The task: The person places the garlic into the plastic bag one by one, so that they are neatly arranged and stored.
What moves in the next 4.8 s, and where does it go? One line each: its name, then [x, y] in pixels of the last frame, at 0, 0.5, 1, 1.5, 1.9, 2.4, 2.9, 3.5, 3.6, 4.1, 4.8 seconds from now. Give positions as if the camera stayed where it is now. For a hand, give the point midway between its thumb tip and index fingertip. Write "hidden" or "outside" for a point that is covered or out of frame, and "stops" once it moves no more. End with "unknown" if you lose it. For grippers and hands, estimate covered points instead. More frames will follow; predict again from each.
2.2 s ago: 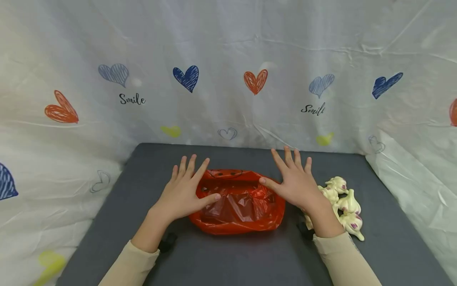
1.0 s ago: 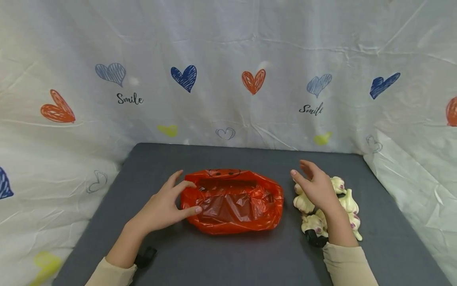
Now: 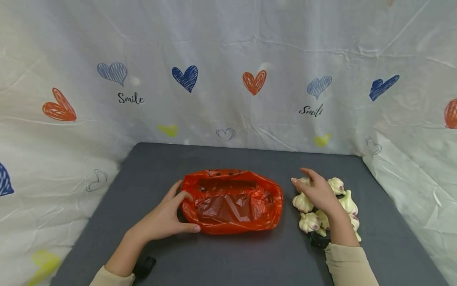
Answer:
white garlic bulb with purple marks: [302, 184] [296, 183] [296, 182] [296, 180] [294, 175] [292, 168] [285, 164] [269, 163] [265, 162] [247, 163] [231, 163]
right hand: [294, 173] [290, 179] [290, 179] [291, 177] [290, 173] [292, 165] [285, 161] [270, 160] [266, 160] [248, 160] [232, 161]

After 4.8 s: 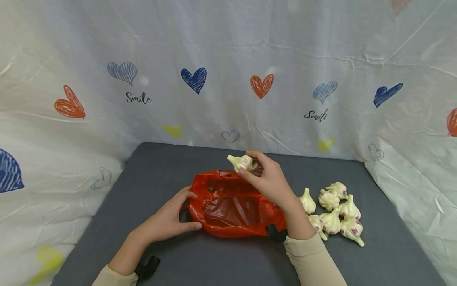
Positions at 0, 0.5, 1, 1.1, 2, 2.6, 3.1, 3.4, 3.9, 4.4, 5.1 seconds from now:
white garlic bulb with purple marks: [243, 164] [230, 170] [223, 176] [221, 177] [218, 184] [217, 185] [217, 187] stops
left hand: [199, 212] [199, 212] [199, 212] [199, 212] [201, 216] [201, 220] stops
right hand: [240, 162] [228, 169] [220, 176] [219, 177] [215, 183] [214, 184] [213, 186] [213, 188] [213, 187] [215, 185] [222, 176]

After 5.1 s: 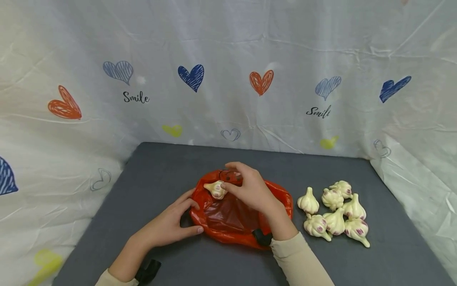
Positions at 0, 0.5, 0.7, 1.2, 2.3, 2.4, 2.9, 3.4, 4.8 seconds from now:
right hand: [221, 176] [230, 168] [236, 166] [254, 166] [280, 175] [281, 176] [292, 179] [302, 183] [303, 196]

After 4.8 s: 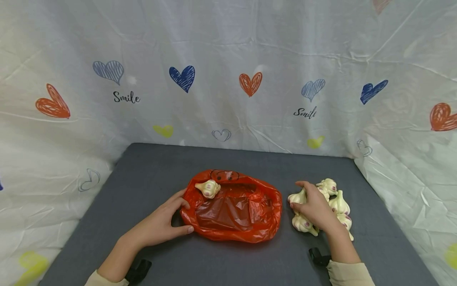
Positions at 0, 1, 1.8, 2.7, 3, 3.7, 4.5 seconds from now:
white garlic bulb: [298, 199] [299, 196] [298, 190] [290, 179] [288, 175] [272, 171] [246, 172]
right hand: [291, 193] [292, 191] [293, 183] [285, 173] [283, 169] [267, 165] [240, 167]

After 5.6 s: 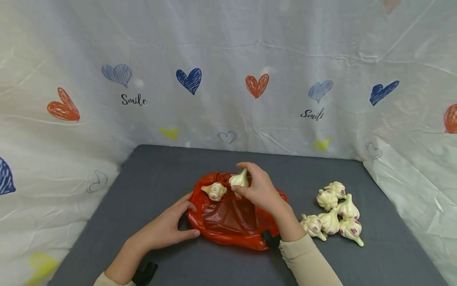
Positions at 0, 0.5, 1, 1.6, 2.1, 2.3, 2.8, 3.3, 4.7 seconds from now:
white garlic bulb: [239, 182] [235, 186] [234, 187] [233, 189] [233, 191] stops
right hand: [232, 177] [228, 181] [227, 183] [226, 186] [225, 188] [224, 189] [224, 189] [225, 188] [234, 177]

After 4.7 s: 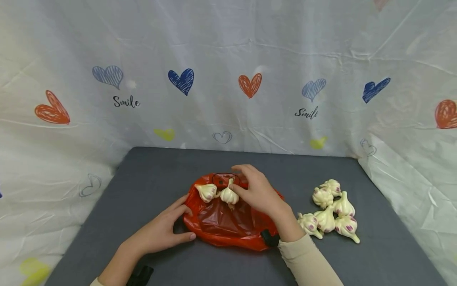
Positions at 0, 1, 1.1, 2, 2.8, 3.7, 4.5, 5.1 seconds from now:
right hand: [229, 177] [253, 166] [258, 165] [299, 160] [325, 159] [339, 169] [332, 178] [329, 181]

